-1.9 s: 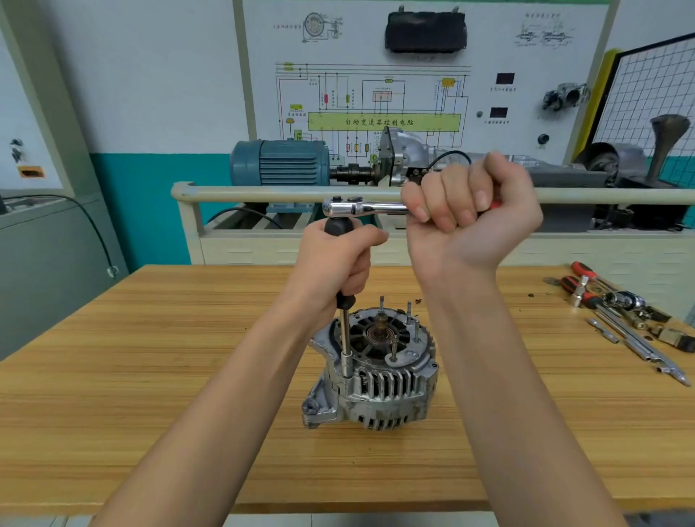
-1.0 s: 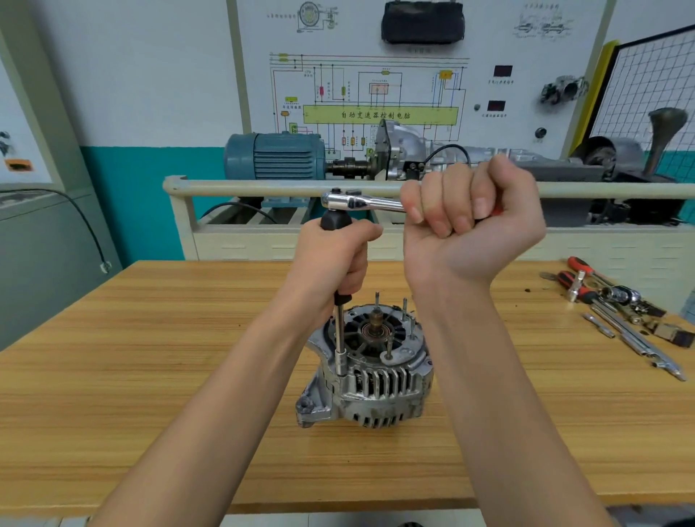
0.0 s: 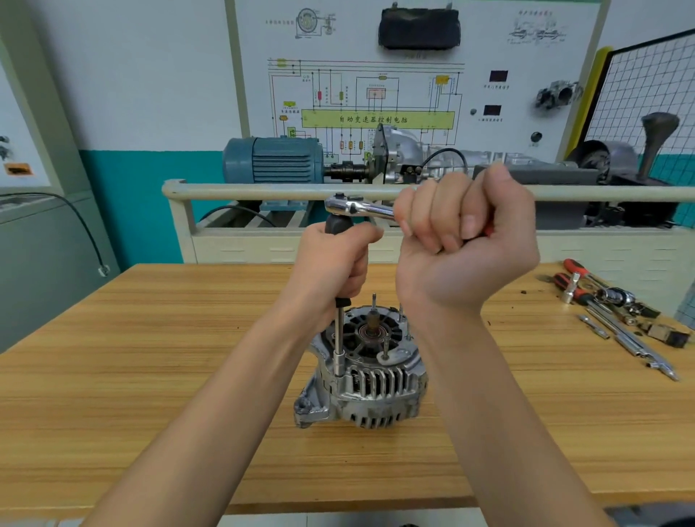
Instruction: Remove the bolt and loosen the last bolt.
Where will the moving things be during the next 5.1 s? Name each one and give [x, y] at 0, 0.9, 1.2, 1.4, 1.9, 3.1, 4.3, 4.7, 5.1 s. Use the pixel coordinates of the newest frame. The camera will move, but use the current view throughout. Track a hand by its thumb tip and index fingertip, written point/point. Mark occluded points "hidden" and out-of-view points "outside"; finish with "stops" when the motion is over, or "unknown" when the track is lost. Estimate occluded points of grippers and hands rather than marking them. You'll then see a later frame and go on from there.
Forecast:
chrome ratchet wrench with red grip: [393, 212] [395, 211] [394, 206] [378, 203] [406, 210] [390, 217] [391, 199] [391, 205] [392, 211]
right hand: [470, 169]/[466, 238] [475, 168]/[475, 232] [465, 156]/[477, 205] [423, 163]/[446, 197] [477, 168]/[489, 220] [467, 180]/[463, 245] [456, 146]/[474, 198] [455, 165]/[472, 205] [463, 167]/[466, 234]

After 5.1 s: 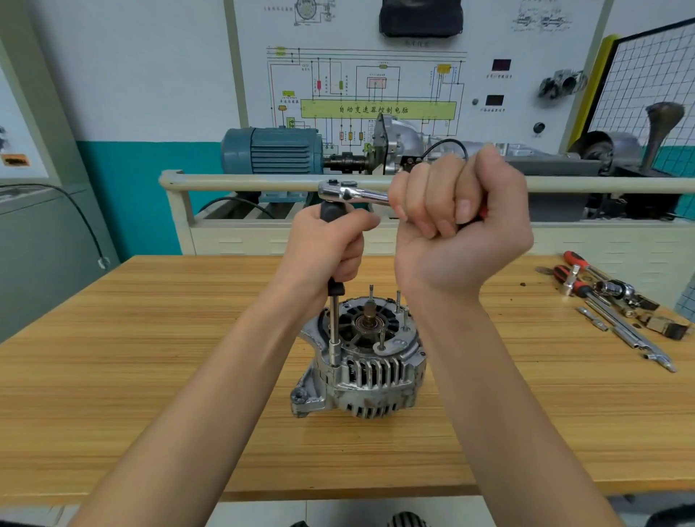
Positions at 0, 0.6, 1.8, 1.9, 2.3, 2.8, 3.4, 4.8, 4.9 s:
chrome ratchet wrench with red grip: [387, 199] [392, 196] [387, 202] [386, 196] [376, 188] [379, 198] [396, 198] [379, 190] [382, 190]
left hand: [377, 224]/[344, 239] [374, 225]/[333, 244] [372, 227]/[343, 241] [373, 224]/[339, 245] [372, 228]/[330, 253] [368, 230]/[334, 244] [371, 229]/[343, 246] [386, 242]/[338, 257] [384, 232]/[336, 251]
right hand: [459, 153]/[461, 221] [461, 153]/[474, 200] [465, 162]/[462, 232] [460, 143]/[472, 207] [437, 149]/[453, 187] [453, 148]/[460, 213] [466, 160]/[478, 203] [437, 150]/[454, 190] [440, 156]/[456, 193]

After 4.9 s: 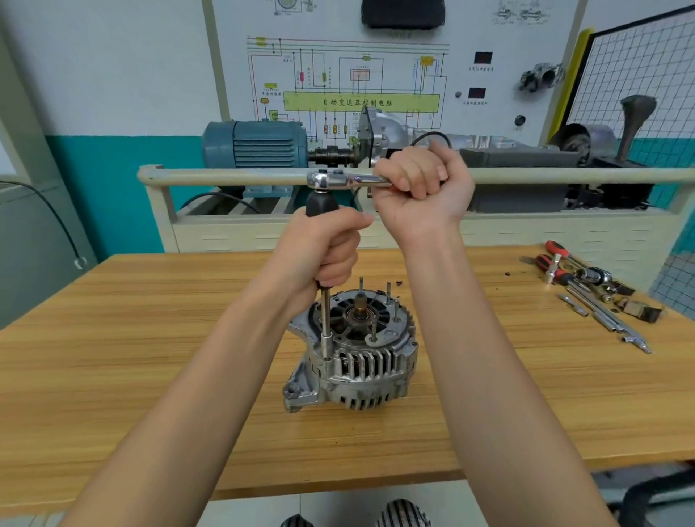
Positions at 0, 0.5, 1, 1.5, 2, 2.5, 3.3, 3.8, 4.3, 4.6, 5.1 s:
left hand: [374, 223]/[327, 243] [366, 226]/[330, 240] [360, 216]/[329, 229] [370, 222]/[334, 243] [368, 220]/[333, 236] [370, 215]/[316, 241] [380, 228]/[344, 238] [371, 228]/[336, 235] [360, 216]/[323, 230] [362, 223]/[326, 237] [363, 218]/[317, 238]
right hand: [428, 146]/[444, 182] [457, 140]/[466, 205] [444, 134]/[461, 181] [434, 134]/[452, 173] [442, 142]/[447, 201] [438, 138]/[457, 175] [432, 147]/[452, 184] [455, 131]/[463, 197] [449, 139]/[461, 185] [459, 134]/[467, 197] [446, 136]/[458, 184]

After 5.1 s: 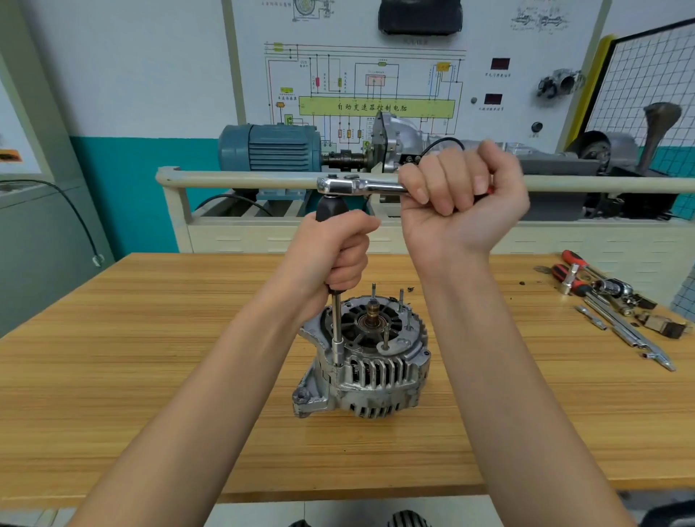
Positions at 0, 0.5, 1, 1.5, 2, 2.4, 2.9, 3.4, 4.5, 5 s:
left hand: [378, 225]/[333, 244] [383, 243]/[344, 254] [375, 227]/[342, 242] [388, 225]/[347, 251] [380, 232]/[346, 247] [381, 230]/[346, 247] [381, 244]/[342, 250] [366, 230]/[341, 240] [381, 231]/[345, 250] [380, 222]/[341, 247]
right hand: [466, 144]/[478, 193] [452, 138]/[472, 181] [463, 138]/[465, 204] [451, 146]/[470, 184] [467, 136]/[481, 197] [472, 150]/[487, 193] [466, 134]/[483, 180] [468, 141]/[479, 201] [470, 137]/[485, 188] [472, 145]/[488, 193]

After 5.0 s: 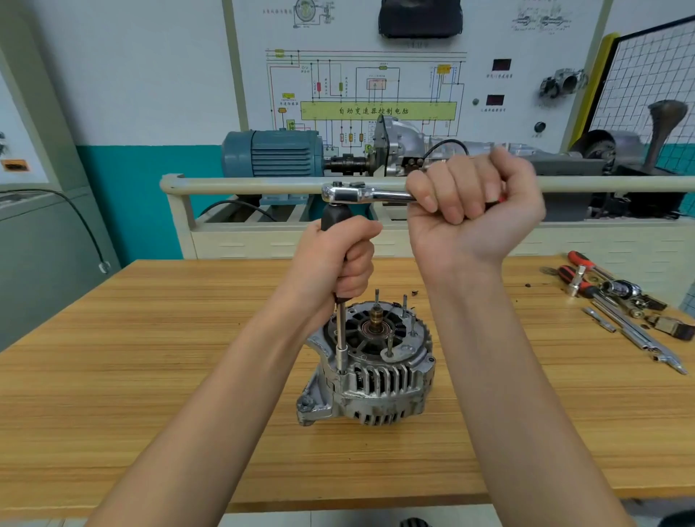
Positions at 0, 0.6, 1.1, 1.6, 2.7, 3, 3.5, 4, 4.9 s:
chrome ratchet wrench with red grip: [402, 197] [381, 189] [393, 198] [386, 192] [403, 195] [403, 195] [390, 190] stops
left hand: [382, 229]/[343, 254] [391, 241]/[347, 262] [369, 230]/[342, 243] [385, 244]/[340, 268] [372, 232]/[346, 250] [381, 238]/[350, 248] [383, 231]/[340, 258] [381, 239]/[345, 251] [395, 241]/[356, 260]
right hand: [474, 150]/[490, 199] [434, 148]/[457, 187] [467, 148]/[471, 218] [449, 150]/[469, 192] [478, 152]/[489, 199] [476, 143]/[491, 207] [456, 149]/[473, 188] [472, 139]/[486, 196] [462, 143]/[483, 187]

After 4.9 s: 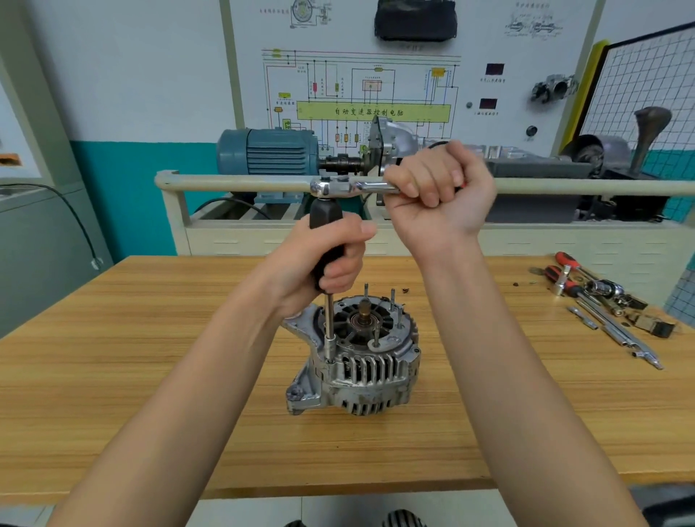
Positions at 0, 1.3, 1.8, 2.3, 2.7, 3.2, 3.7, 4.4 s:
chrome ratchet wrench with red grip: [379, 187] [387, 193] [391, 190] [388, 186] [395, 192] [386, 187] [381, 192] [387, 187]
left hand: [380, 234]/[343, 251] [357, 226]/[337, 234] [381, 232]/[339, 250] [379, 240]/[338, 251] [370, 227]/[337, 242] [375, 240]/[341, 251] [359, 227]/[334, 237] [368, 223]/[336, 236]
right hand: [445, 143]/[462, 184] [456, 154]/[459, 215] [454, 154]/[468, 195] [453, 142]/[470, 187] [465, 150]/[474, 199] [453, 138]/[470, 185] [452, 148]/[453, 211] [453, 150]/[466, 192]

